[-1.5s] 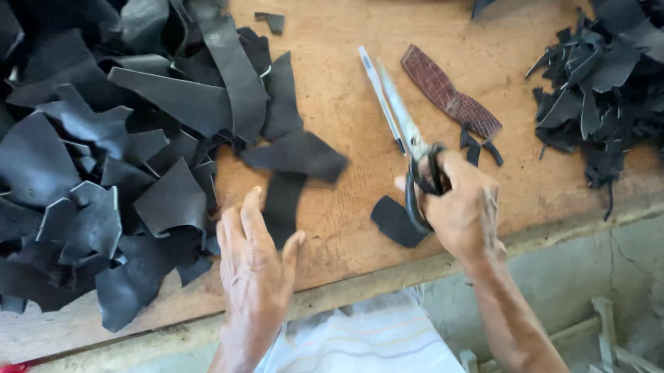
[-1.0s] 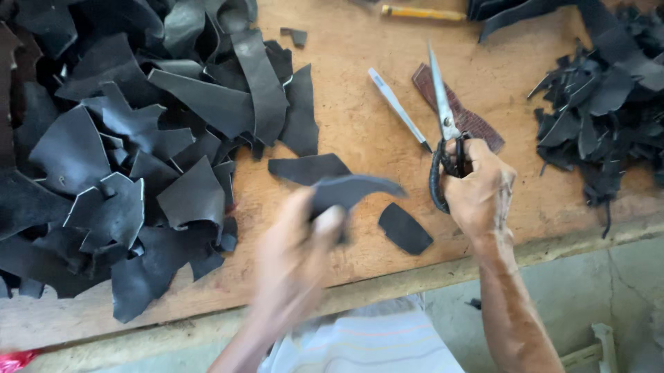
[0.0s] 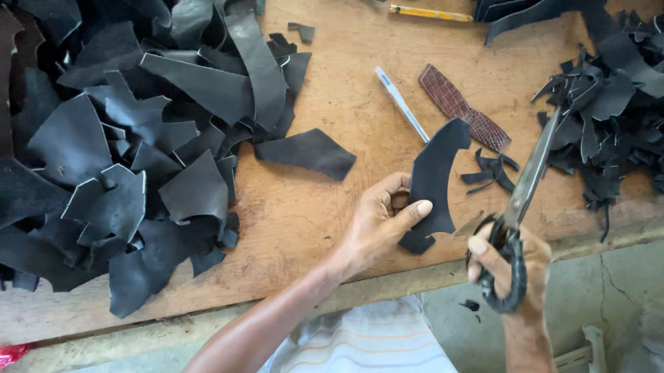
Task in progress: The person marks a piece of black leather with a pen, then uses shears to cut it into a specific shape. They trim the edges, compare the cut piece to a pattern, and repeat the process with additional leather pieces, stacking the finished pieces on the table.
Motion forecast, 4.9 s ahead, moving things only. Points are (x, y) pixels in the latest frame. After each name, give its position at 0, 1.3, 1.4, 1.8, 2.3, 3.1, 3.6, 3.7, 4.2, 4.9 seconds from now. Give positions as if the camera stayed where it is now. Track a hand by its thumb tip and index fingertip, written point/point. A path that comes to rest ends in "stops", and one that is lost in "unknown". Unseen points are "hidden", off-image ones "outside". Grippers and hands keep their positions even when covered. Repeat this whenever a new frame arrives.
black-handled metal shears: (510, 223) (433, 261) (434, 260) (434, 261) (435, 263) (434, 258) stops
long black leather piece: (434, 174) (416, 148) (416, 148) (416, 151) (415, 150) (428, 160) stops
left hand: (427, 207)/(429, 192) (409, 193)/(405, 140) (408, 193)/(406, 140) (407, 194)/(406, 142) (408, 190)/(405, 141) (414, 196)/(413, 183) (418, 201)/(411, 186) (418, 201)/(411, 185) (417, 199)/(412, 185) (418, 200)/(416, 190)
right hand: (476, 239)/(476, 246) (418, 294)/(428, 295) (415, 294)/(427, 290) (416, 292)/(429, 292) (421, 290)/(429, 293) (423, 293)/(424, 285) (424, 298)/(427, 288) (426, 296)/(428, 289) stops

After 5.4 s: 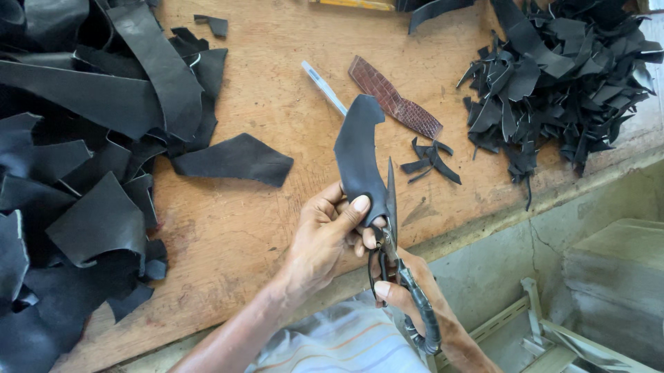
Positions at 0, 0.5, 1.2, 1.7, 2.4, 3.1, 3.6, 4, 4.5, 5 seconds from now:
black-handled metal shears: (391, 247) (391, 244) (393, 242) (404, 234) (399, 242) (395, 240) (396, 243) (398, 241) (400, 244) (394, 240)
long black leather piece: (358, 155) (358, 157) (361, 156) (377, 153) (371, 151) (371, 162) (372, 163) (374, 165) (378, 171) (374, 173)
left hand: (365, 200)/(375, 197) (366, 196)/(375, 202) (365, 196)/(376, 199) (355, 209)/(359, 209) (361, 186)/(348, 171) (373, 199)/(374, 173) (371, 198)/(373, 171) (373, 200)/(371, 165) (377, 210)/(375, 169) (372, 209)/(370, 169)
right hand: (381, 287)/(368, 259) (376, 279)/(367, 262) (383, 277)/(387, 281) (391, 271)/(393, 275) (385, 283)/(392, 285) (382, 274)/(386, 276) (386, 275)/(390, 281) (388, 276)/(395, 283) (385, 268)/(377, 255) (384, 271)/(390, 276)

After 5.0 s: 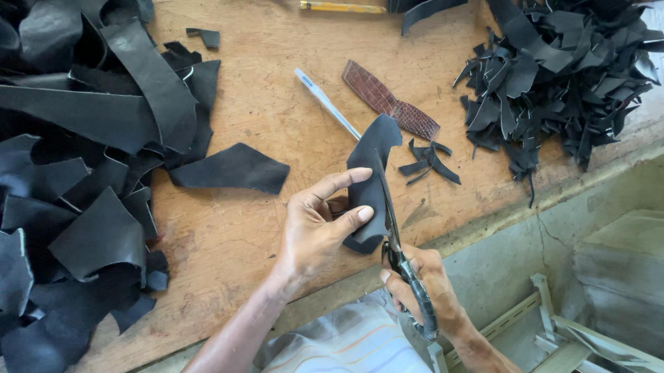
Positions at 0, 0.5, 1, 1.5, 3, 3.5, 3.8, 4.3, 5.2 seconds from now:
black-handled metal shears: (393, 242) (396, 244) (398, 245) (403, 253) (413, 160) stops
long black leather piece: (370, 176) (375, 186) (377, 193) (341, 199) (283, 223) stops
short rounded black leather piece: (362, 246) (362, 246) (362, 246) (362, 246) (362, 246) (350, 222) stops
curved black leather offcut: hidden hidden hidden (396, 193) (371, 181) stops
left hand: (369, 213)/(366, 173) (376, 215)/(370, 174) (378, 223)/(375, 182) (334, 222)/(364, 195) (281, 265)/(279, 241) (311, 274)/(313, 238) (313, 273)/(317, 236) (314, 275)/(319, 235) (306, 277)/(312, 236)
right hand: (384, 274)/(390, 278) (383, 267)/(380, 267) (382, 262)/(387, 270) (395, 290)/(408, 283) (364, 255)/(370, 206) (358, 250)/(343, 210) (359, 249)/(342, 218) stops

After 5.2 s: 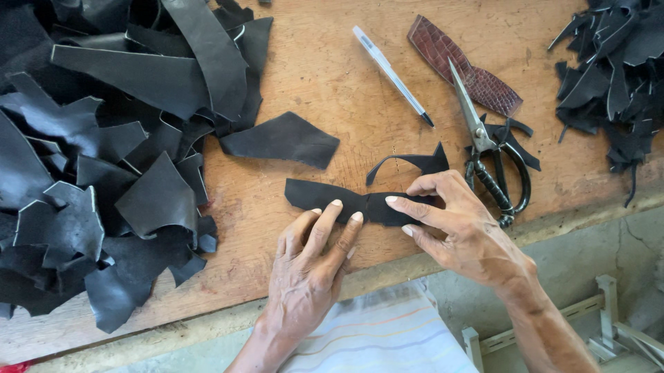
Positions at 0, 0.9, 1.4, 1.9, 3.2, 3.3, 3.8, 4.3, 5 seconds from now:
long black leather piece: (325, 196) (324, 195) (323, 196) (322, 195) (328, 202) (328, 202) (328, 202) (337, 208) (360, 211)
curved black leather offcut: (427, 162) (427, 162) (441, 135) (456, 121) stops
left hand: (347, 257)/(357, 218) (348, 251)/(362, 208) (339, 255)/(361, 203) (342, 261)/(365, 203) (315, 259)/(313, 244) (295, 248)/(293, 230) (332, 217)/(294, 177) (335, 225)/(331, 187) (350, 219)/(362, 193)
right hand: (408, 233)/(391, 202) (404, 230)/(383, 201) (446, 182)/(434, 156) (412, 182)/(397, 173) (538, 168)/(535, 157) (530, 187)/(527, 180) (399, 230)/(411, 187) (390, 229)/(393, 197) (383, 212)/(385, 198)

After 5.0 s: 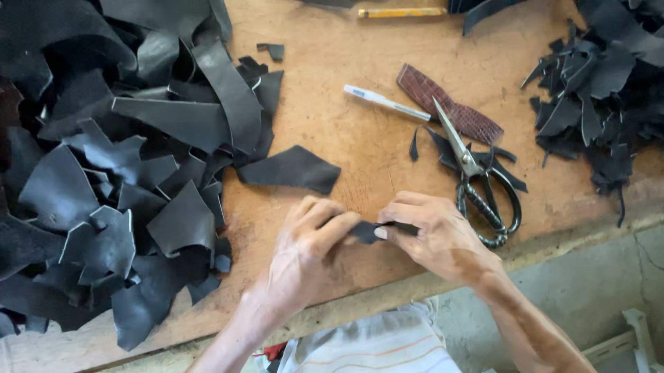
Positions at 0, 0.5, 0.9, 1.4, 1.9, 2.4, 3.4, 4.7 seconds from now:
black-handled metal shears: (471, 167) (471, 167) (471, 167) (471, 167) (471, 167) (471, 167) (471, 167) (439, 191)
long black leather piece: (359, 231) (474, 89) outside (308, 0) outside outside outside outside
short rounded black leather piece: (399, 227) (561, 131) outside outside outside outside outside outside
white ballpoint pen: (391, 104) (391, 104) (391, 104) (391, 104) (391, 104) (391, 104) (391, 104) (367, 98)
left hand: (350, 238)/(360, 214) (408, 13)/outside (374, 95)/(394, 62) (367, 61)/(344, 11) (347, 49)/(341, 24) (364, 37)/outside (373, 42)/outside (376, 124)/(373, 120)
right hand: (381, 233)/(383, 219) (516, 119)/(523, 118) (413, 1)/outside (374, 12)/outside (377, 2)/outside (379, 4)/outside outside (449, 231)/(474, 195)

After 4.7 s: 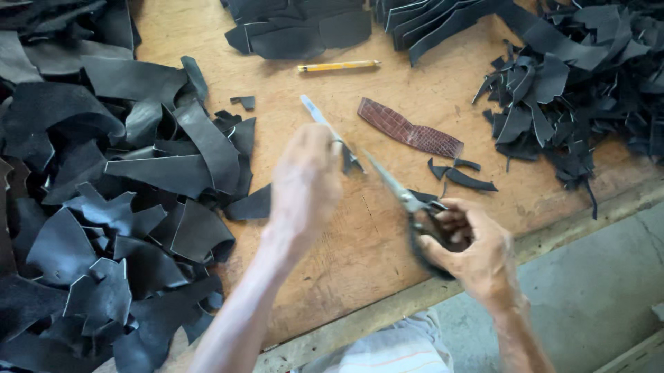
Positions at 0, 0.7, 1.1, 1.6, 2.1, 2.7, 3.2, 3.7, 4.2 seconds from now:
black-handled metal shears: (413, 204) (386, 201) (388, 207) (388, 186) (387, 179) (387, 178) (374, 199) stops
kite-shaped black leather scrap: (254, 205) (254, 205) (254, 205) (254, 205) (274, 199) (269, 197) stops
curved black leather offcut: (423, 197) (419, 197) (465, 186) (511, 117) hidden hidden hidden hidden hidden
bunch of thin leather trimmings: (459, 174) (467, 169) (477, 170) hidden hidden hidden hidden hidden hidden
left hand: (338, 152)/(334, 148) (431, 251)/(426, 207) (407, 252)/(419, 218) (404, 222)/(411, 201) (283, 226)/(276, 189) (110, 185)/(64, 159) (124, 178)/(83, 156) (102, 183)/(58, 168) (131, 191)/(97, 168)
right hand: (427, 241)/(446, 204) (434, 193)/(429, 182) (450, 182)/(457, 168) (492, 117)/(491, 115) (375, 214)/(377, 189) (384, 205)/(379, 192) (252, 223)/(239, 206) outside outside

